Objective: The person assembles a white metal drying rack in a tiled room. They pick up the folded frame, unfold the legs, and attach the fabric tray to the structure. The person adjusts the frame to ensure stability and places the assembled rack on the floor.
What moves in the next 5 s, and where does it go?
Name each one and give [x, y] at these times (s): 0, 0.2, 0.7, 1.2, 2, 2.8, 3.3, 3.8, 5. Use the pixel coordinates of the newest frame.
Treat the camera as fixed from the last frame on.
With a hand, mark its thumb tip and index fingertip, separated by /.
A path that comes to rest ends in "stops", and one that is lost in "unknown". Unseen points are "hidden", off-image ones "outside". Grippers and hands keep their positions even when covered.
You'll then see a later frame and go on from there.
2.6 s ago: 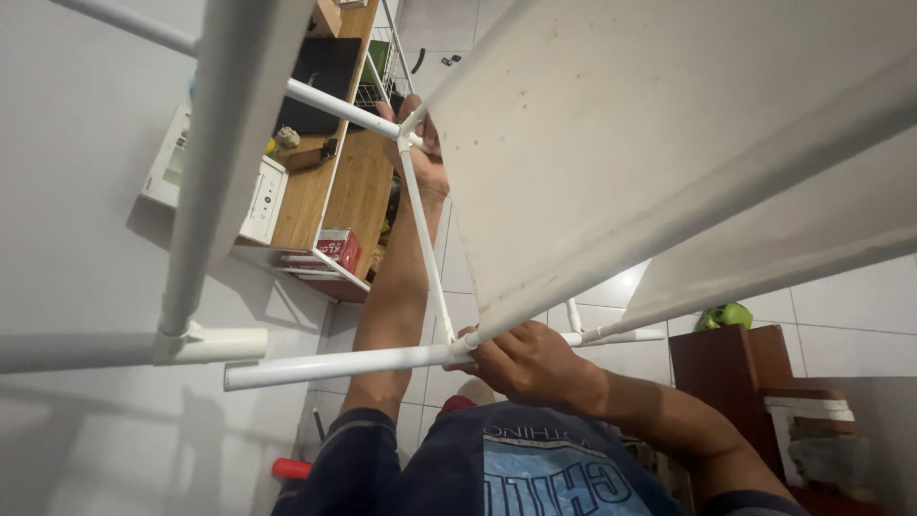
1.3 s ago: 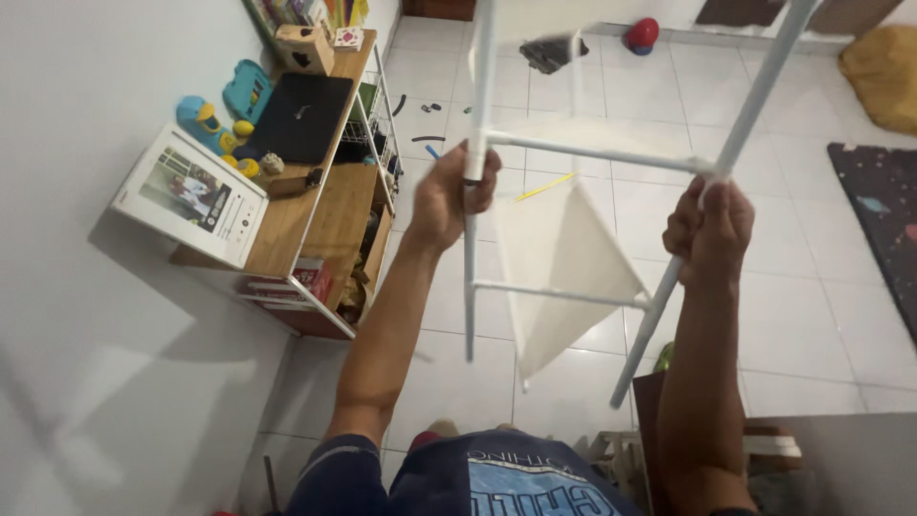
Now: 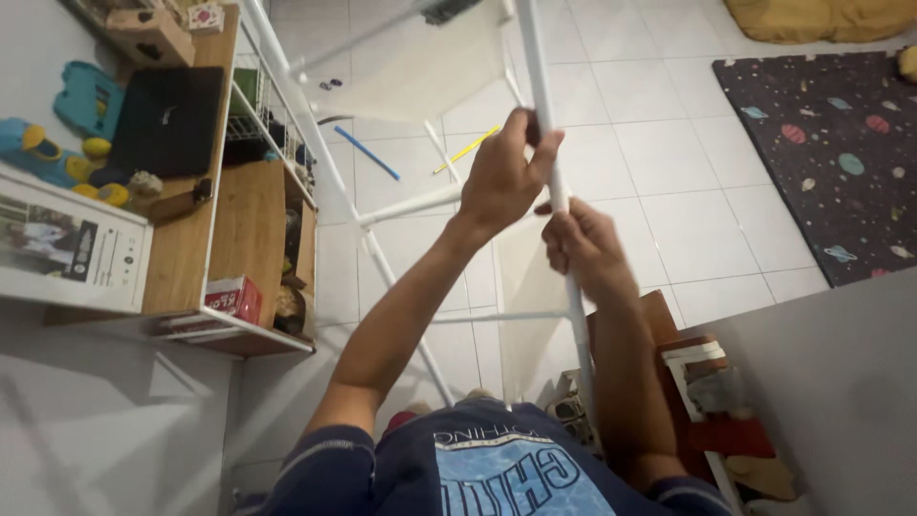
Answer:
white two-shelf rack section: [415, 100] [421, 112] [427, 114] [426, 117] [436, 104] [439, 92] [401, 73] [437, 75] [389, 118]
white single-shelf rack section: [523, 308] [527, 317] [542, 322] [538, 315] [529, 309] [532, 296] [554, 278] [456, 291] [634, 201]
left hand: [561, 132]/[543, 132] [554, 144]/[539, 146] [552, 141]/[546, 141] [560, 184]/[549, 184] [572, 156]/[563, 151] [577, 135]/[569, 133] [536, 44]/[514, 51] [534, 69]/[513, 83] [178, 207]/[116, 181]
right hand: [558, 210]/[540, 213] [547, 211]/[537, 224] [558, 210]/[541, 224] [558, 208]/[546, 226] [568, 176]/[560, 214] [570, 158]/[565, 201] [590, 205]/[584, 236] [473, 229]/[473, 199] [628, 148]/[620, 148]

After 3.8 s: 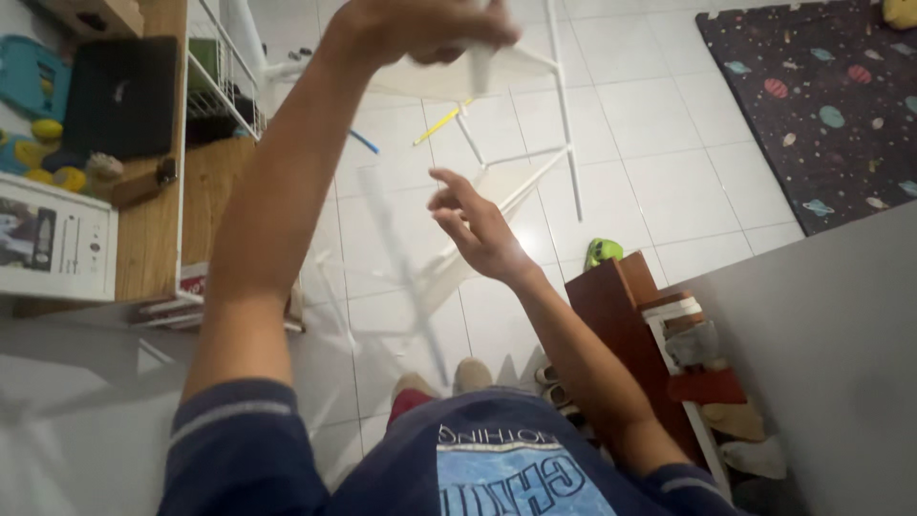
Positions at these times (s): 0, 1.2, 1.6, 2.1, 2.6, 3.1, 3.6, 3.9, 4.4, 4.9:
white two-shelf rack section: [401, 43] [354, 92] [311, 120] [391, 92] [413, 88] [417, 102] [417, 86] [412, 76] [425, 60] [392, 101]
white single-shelf rack section: [437, 272] [614, 170] [627, 178] [559, 220] [520, 232] [525, 221] [520, 225] [512, 215] [506, 213] [501, 221]
left hand: [505, 33]/[484, 49] [130, 201]/[55, 176] [516, 121]/[503, 95] [553, 89]/[545, 100] [542, 76]/[537, 90] [532, 61]/[529, 76] [513, 50]/[514, 68] [510, 48]/[513, 67] [510, 49]/[517, 76] [503, 165]/[488, 165]
right hand: [451, 208]/[449, 176] [606, 115]/[598, 116] [545, 142]/[547, 128] [536, 177]/[533, 179] [536, 171]/[532, 162] [529, 158]/[533, 132] [514, 146]/[523, 175] [507, 144]/[516, 173] [511, 160]/[507, 168] [501, 186]/[493, 189]

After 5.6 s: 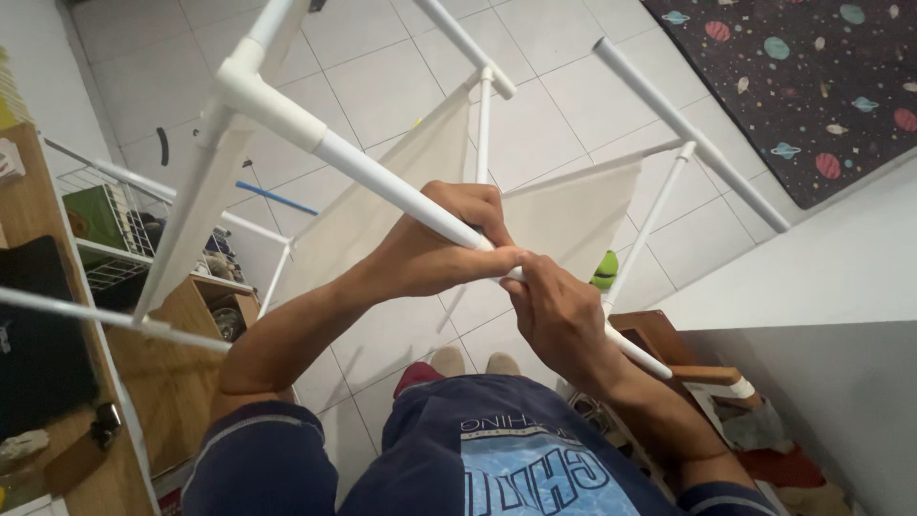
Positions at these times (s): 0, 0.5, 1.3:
white two-shelf rack section: [315, 179] [216, 170] [391, 239]
white single-shelf rack section: [552, 236] [514, 308] [501, 338]
left hand: [517, 258]/[503, 258] [283, 100]/[266, 134] [468, 230]/[464, 211]
right hand: [507, 278]/[515, 259] [572, 265]/[571, 280] [644, 316]/[646, 340]

